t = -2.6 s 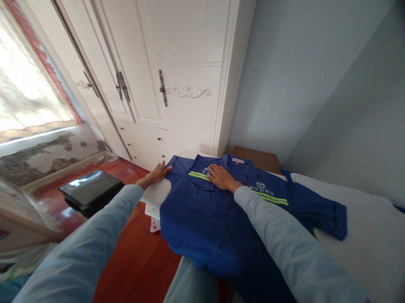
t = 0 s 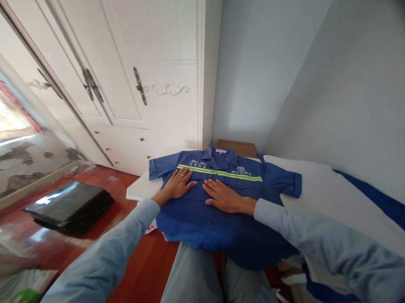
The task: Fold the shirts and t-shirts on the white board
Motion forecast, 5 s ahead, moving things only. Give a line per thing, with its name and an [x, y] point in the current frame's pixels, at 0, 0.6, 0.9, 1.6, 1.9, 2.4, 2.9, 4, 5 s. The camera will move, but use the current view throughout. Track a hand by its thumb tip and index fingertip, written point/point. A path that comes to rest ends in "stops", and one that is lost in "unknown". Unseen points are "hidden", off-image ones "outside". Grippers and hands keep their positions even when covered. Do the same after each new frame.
left hand: [194, 183]/[193, 171] [194, 181]/[192, 171] [183, 176]/[184, 169] [157, 216]/[160, 217] [152, 219]/[152, 227] [152, 225]/[145, 221] [147, 204]/[156, 211] [148, 193]/[145, 189] [166, 180]/[167, 175]
right hand: [204, 204]/[202, 187] [254, 255]/[249, 220] [260, 290]/[253, 254] [227, 268]/[219, 259] [226, 208]/[226, 197] [229, 204]/[231, 196] unknown

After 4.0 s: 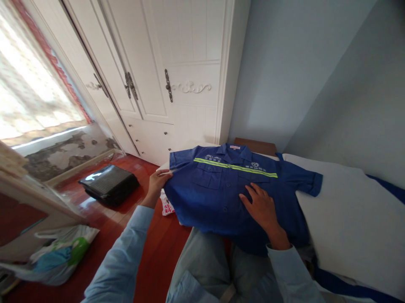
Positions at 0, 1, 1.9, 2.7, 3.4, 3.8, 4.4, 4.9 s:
blue short-sleeved work shirt with reflective stripe: [228, 190] [228, 191] [225, 191] [225, 188] [214, 184] stops
left hand: [172, 174]/[170, 171] [187, 166]/[188, 163] [193, 155]/[189, 151] [216, 159]/[213, 153] [208, 157]/[206, 150] [212, 153]/[208, 152] [200, 184]/[201, 172] [197, 181]/[200, 170]
right hand: [242, 194]/[246, 187] [243, 199]/[245, 189] [247, 164]/[251, 159] [249, 166]/[253, 161] [260, 177]/[266, 171] [256, 195]/[258, 178] [267, 226]/[258, 204] [293, 233]/[276, 207]

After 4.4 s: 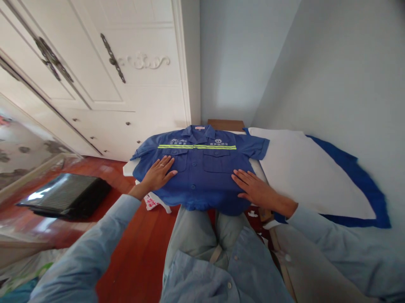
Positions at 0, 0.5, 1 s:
right hand: [239, 193]/[230, 177] [259, 193]/[244, 176] [248, 206]/[246, 199]

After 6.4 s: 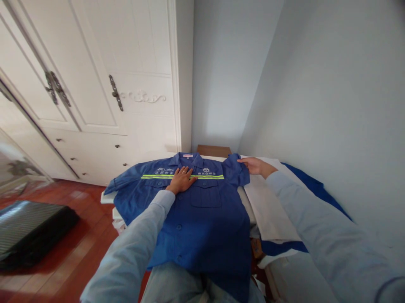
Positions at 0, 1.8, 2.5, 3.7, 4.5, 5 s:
left hand: [197, 177]/[193, 169] [205, 168]/[206, 166] [223, 180]/[220, 172] [219, 178]/[218, 173] stops
right hand: [238, 162]/[237, 163] [225, 193]/[223, 189] [236, 187]/[232, 190] [228, 174]/[219, 172] [239, 191]/[234, 192] [237, 191]/[231, 185]

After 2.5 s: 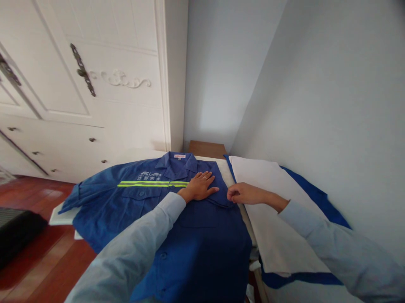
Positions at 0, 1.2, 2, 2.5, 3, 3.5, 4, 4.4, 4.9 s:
left hand: [218, 189]/[214, 177] [214, 186]/[212, 179] [213, 186]/[212, 178] [215, 186]/[212, 178] [215, 185]/[212, 178] [215, 185]/[213, 177] [215, 188]/[213, 177] [215, 187]/[213, 179] [217, 180]/[225, 177]
right hand: [233, 199]/[229, 203] [224, 181]/[213, 178] [237, 203]/[231, 203] [236, 205]/[228, 197] [232, 198]/[227, 194] [239, 199]/[233, 198] [238, 214]/[224, 208] [242, 211]/[225, 201] [238, 194]/[224, 189]

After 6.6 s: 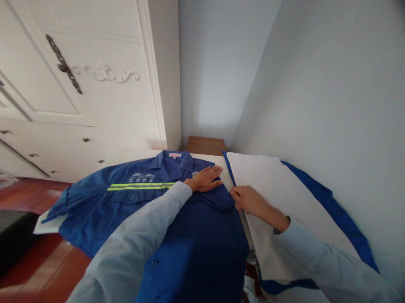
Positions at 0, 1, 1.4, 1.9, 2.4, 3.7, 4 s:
left hand: [222, 182]/[222, 170] [218, 174]/[221, 167] [207, 196]/[208, 190] [153, 193]/[160, 186] unknown
right hand: [232, 194]/[233, 206] [231, 187]/[229, 185] [217, 192]/[215, 189] [208, 183]/[207, 180] [110, 209]/[108, 205] [116, 179]/[119, 170] [118, 177]/[122, 169]

